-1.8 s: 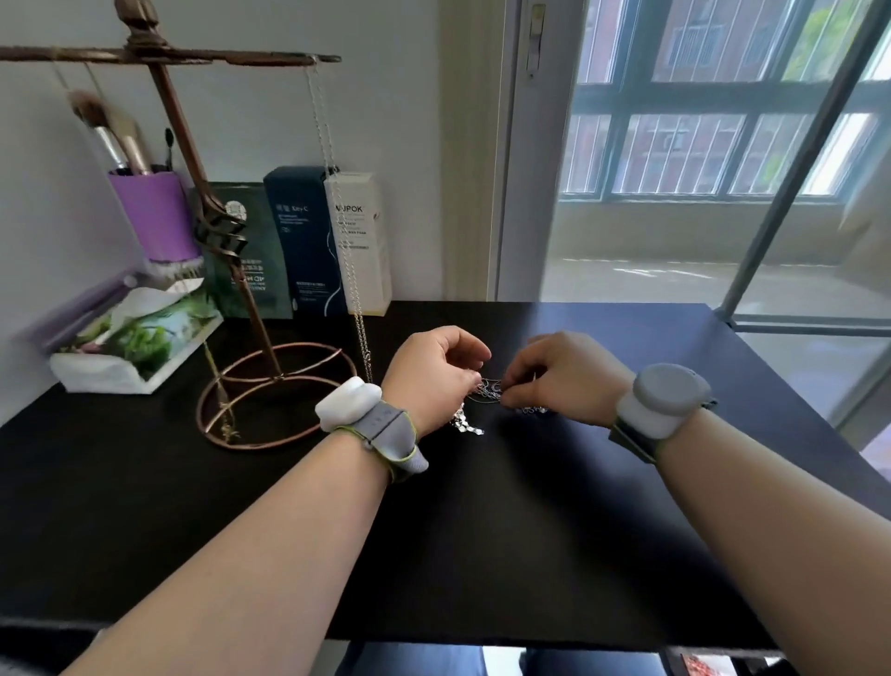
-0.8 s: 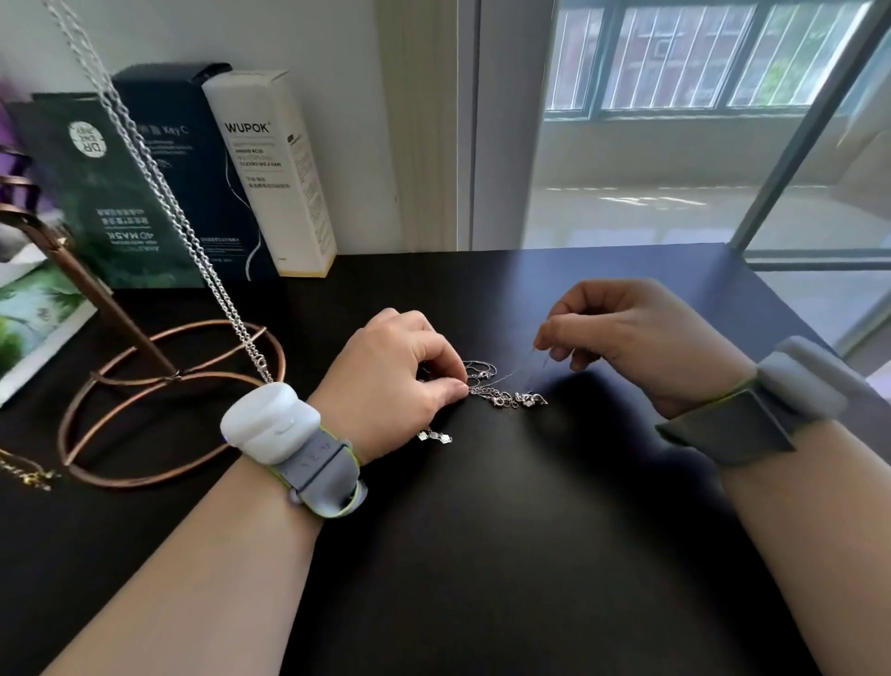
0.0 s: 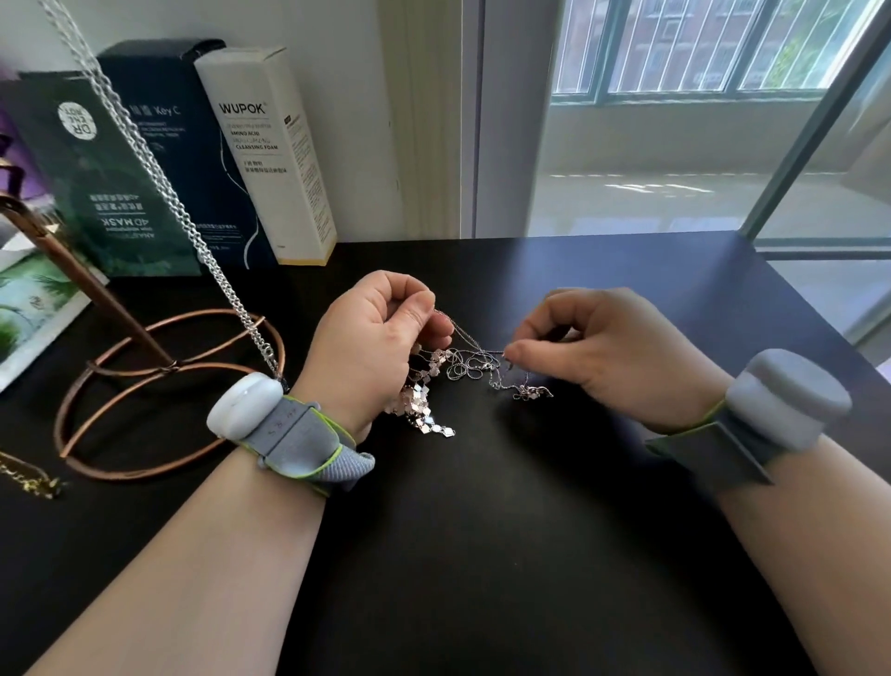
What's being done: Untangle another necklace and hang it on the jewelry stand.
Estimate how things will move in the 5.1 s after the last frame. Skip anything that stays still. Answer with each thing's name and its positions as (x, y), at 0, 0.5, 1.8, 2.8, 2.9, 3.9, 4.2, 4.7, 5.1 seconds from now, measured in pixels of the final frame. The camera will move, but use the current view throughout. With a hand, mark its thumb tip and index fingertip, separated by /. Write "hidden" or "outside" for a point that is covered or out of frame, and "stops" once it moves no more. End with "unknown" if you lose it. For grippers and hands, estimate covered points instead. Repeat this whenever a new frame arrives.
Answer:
thin silver pendant necklace: (504, 367) (506, 341) (532, 347) (516, 376) (515, 405) (405, 193) (372, 163) (252, 80) (187, 135)
left hand: (426, 293)/(434, 300) (417, 283)/(427, 291) (471, 343)/(473, 325) (486, 269)/(498, 285) (465, 248)/(480, 267) unknown
right hand: (501, 349)/(515, 355) (556, 272)/(557, 283) (591, 269)/(592, 266) (489, 327)/(479, 308) (510, 293)/(487, 288) unknown

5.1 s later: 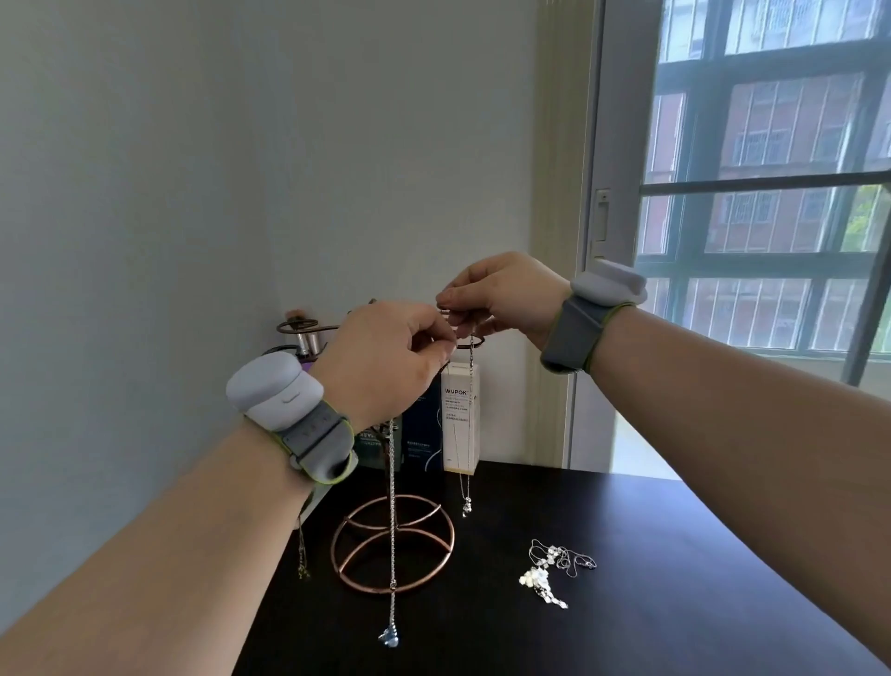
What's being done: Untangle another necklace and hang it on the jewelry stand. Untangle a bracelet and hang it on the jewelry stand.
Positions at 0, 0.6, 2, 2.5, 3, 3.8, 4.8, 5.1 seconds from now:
thin silver pendant necklace: (466, 425) (430, 413) (478, 476) (469, 426) stops
silver sequin bracelet: (539, 578) (539, 578) (539, 578) (539, 578) (548, 577) (571, 555) (597, 522) (606, 522)
left hand: (455, 341)/(460, 343) (428, 341)/(436, 345) (485, 377)/(491, 375) (539, 465)/(546, 466) (543, 564)/(562, 544) (575, 536)/(574, 528) (583, 503)/(589, 498) (581, 499)/(588, 494)
right hand: (438, 301)/(439, 305) (430, 311)/(433, 314) (481, 360)/(479, 353) (543, 456)/(539, 447) (584, 546)/(579, 540) (587, 543)/(588, 534) (614, 519)/(609, 516) (626, 511)/(620, 508)

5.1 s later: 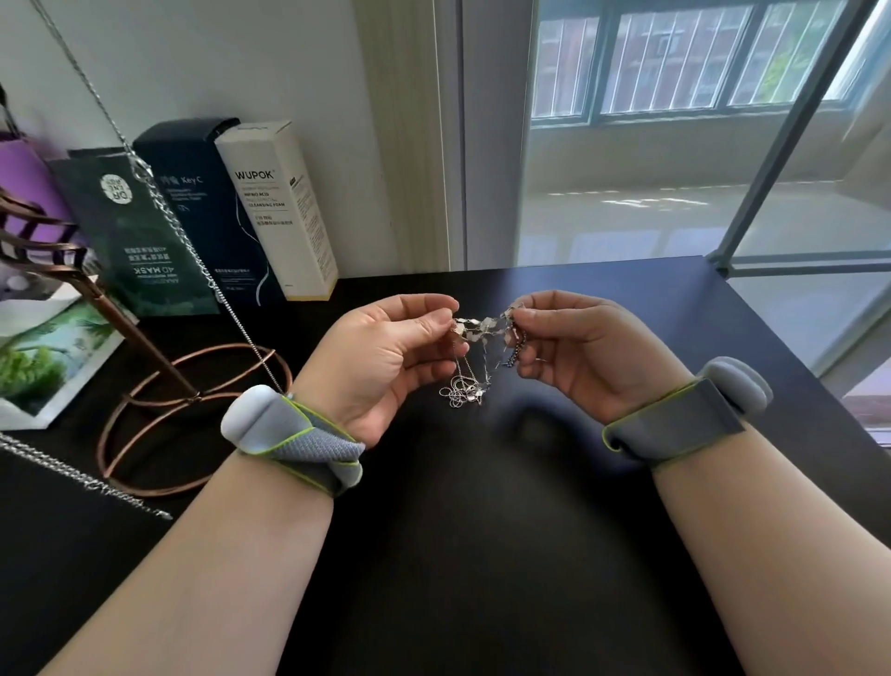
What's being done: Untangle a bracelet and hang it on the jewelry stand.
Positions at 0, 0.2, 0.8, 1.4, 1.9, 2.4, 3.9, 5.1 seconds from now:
silver sequin bracelet: (487, 342) (499, 341) (508, 353) (513, 373) (500, 388) (490, 374) (525, 429) (495, 420)
left hand: (452, 314)/(462, 305) (452, 315)/(462, 308) (455, 357)/(462, 342) (449, 379)/(458, 373) (490, 357)/(500, 349) (477, 322)/(492, 330) (483, 405)/(490, 419) (468, 320)/(484, 350)
right hand: (515, 322)/(508, 317) (526, 316)/(519, 309) (537, 310)/(529, 304) (515, 322)/(507, 320) (513, 316)/(503, 316) (517, 314)/(515, 318) (552, 338)/(548, 312) (560, 314)/(558, 295)

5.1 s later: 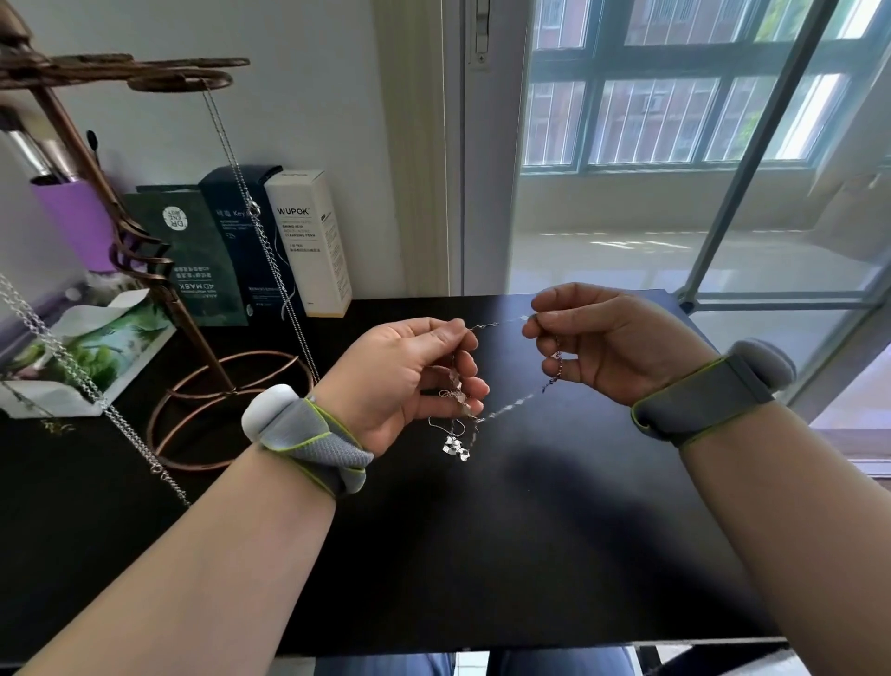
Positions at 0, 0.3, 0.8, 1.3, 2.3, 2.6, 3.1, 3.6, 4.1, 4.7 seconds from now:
silver sequin bracelet: (484, 397) (485, 399) (497, 414) (500, 402) (483, 442) (489, 435) (494, 438) (491, 443) (495, 440) (508, 446)
left hand: (466, 326)/(477, 349) (471, 340)/(481, 362) (469, 376)/(478, 395) (479, 384)/(490, 394) (495, 399)/(506, 394) (495, 398)/(500, 400) (492, 416)/(493, 416) (484, 421)/(491, 428) (480, 408)/(483, 434) (501, 389)/(501, 395)
right hand: (537, 324)/(534, 308) (539, 330)/(532, 317) (561, 325)/(553, 308) (568, 343)/(557, 329) (499, 402)/(503, 400) (507, 395)/(509, 392) (517, 367)/(515, 368) (518, 353)/(519, 360) (529, 350)/(531, 357) (523, 345)/(520, 351)

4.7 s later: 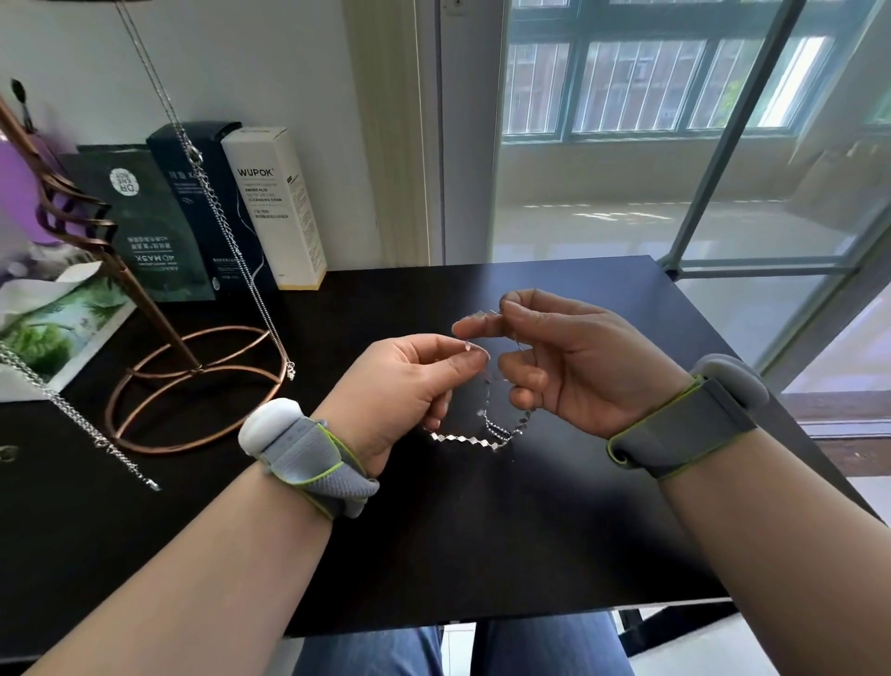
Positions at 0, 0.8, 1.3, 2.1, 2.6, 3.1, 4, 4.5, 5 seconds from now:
silver sequin bracelet: (490, 415) (477, 381) (492, 381) (498, 388) (493, 400) (489, 408) (431, 349) (464, 387) (410, 355)
left hand: (483, 357)/(483, 364) (435, 345)/(445, 362) (420, 332)/(415, 350) (423, 334)/(429, 353) (416, 342)/(422, 361) (460, 329)/(474, 356) (391, 261)/(428, 259) (431, 318)/(468, 353) (357, 268)/(415, 263)
right hand: (505, 309)/(502, 315) (523, 308)/(523, 313) (531, 322)/(530, 320) (544, 337)/(545, 320) (560, 336)/(561, 321) (527, 371)/(508, 343) (452, 404)/(437, 411) (442, 313)/(448, 327) (438, 361)/(430, 379)

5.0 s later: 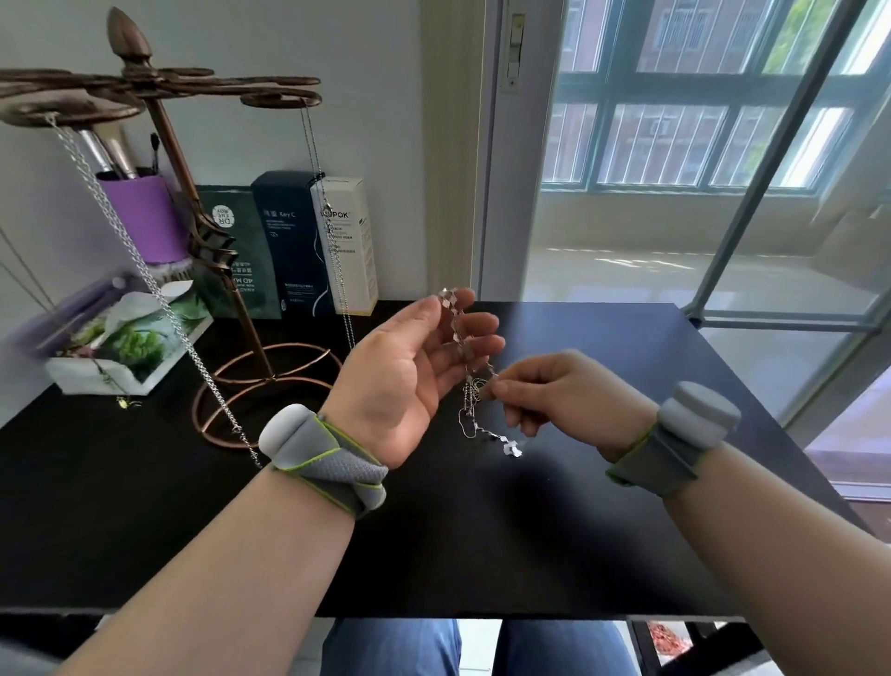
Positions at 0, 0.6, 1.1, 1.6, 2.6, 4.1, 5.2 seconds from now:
silver sequin bracelet: (469, 376) (473, 404) (481, 404) (460, 362) (385, 156) (258, 112) (304, 122)
left hand: (434, 301)/(480, 299) (465, 345)/(491, 348) (477, 336)/(508, 385) (453, 290)/(487, 340) (388, 27)/(390, 57) (242, 30)/(237, 38) (312, 79)/(292, 77)
right hand: (490, 384)/(483, 399) (481, 411)/(480, 416) (485, 353)/(479, 353) (480, 355)/(454, 320) (391, 24)/(379, 25) (250, 27)/(234, 7) (309, 67)/(288, 42)

